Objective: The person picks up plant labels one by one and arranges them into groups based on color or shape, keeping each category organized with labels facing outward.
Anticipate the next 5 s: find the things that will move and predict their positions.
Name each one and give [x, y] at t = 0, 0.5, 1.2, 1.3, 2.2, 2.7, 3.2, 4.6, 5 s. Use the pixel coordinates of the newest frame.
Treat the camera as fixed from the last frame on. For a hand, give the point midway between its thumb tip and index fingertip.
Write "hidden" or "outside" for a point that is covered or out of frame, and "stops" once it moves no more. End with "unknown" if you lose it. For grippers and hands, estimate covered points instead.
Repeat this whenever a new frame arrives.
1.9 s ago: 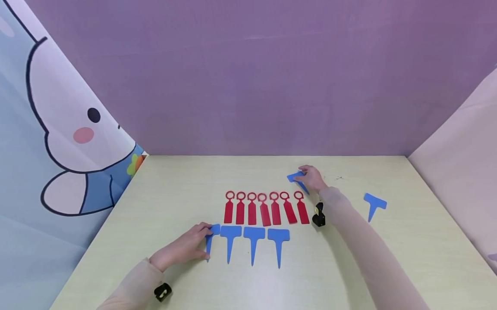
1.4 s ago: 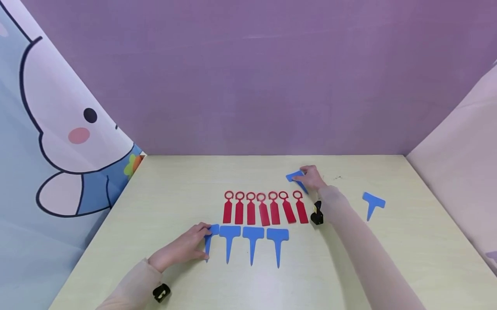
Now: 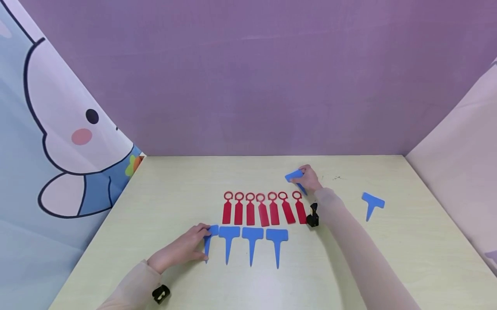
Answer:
blue T-shaped plant label: [297, 179] [298, 179] [300, 178] [300, 178] [302, 185] [301, 193] [301, 203] [300, 234] [301, 237]
right hand: [295, 174] [298, 173] [302, 169] [302, 169] [306, 178] [306, 186] [306, 196] [304, 225] [304, 228]

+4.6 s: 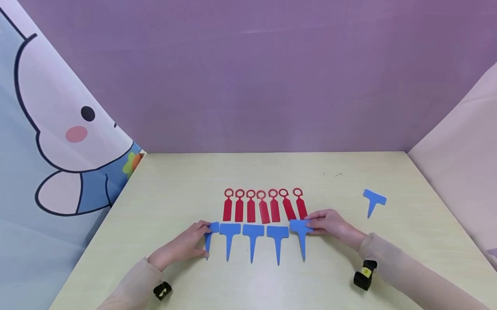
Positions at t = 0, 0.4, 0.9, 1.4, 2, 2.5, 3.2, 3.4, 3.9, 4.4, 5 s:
right hand: [304, 222] [304, 225] [304, 229] [304, 230] [304, 231] [306, 229] [322, 212] [328, 208] [343, 199] [358, 194] [367, 192]

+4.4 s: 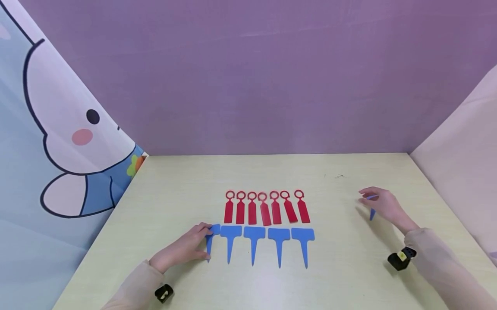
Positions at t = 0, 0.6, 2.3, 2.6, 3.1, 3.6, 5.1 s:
right hand: [359, 196] [368, 194] [372, 201] [372, 201] [372, 200] [370, 199] [370, 195]

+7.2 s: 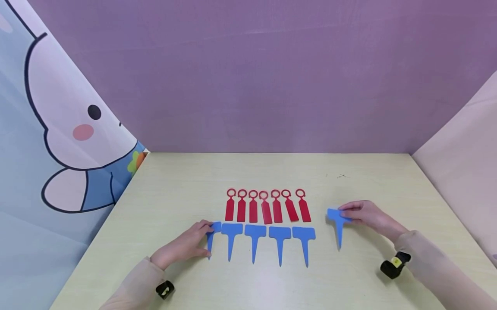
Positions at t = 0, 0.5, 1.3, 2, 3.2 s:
blue T-shaped plant label: [339, 220] [336, 227] [333, 233] stops
right hand: [339, 212] [335, 218] [331, 224] stops

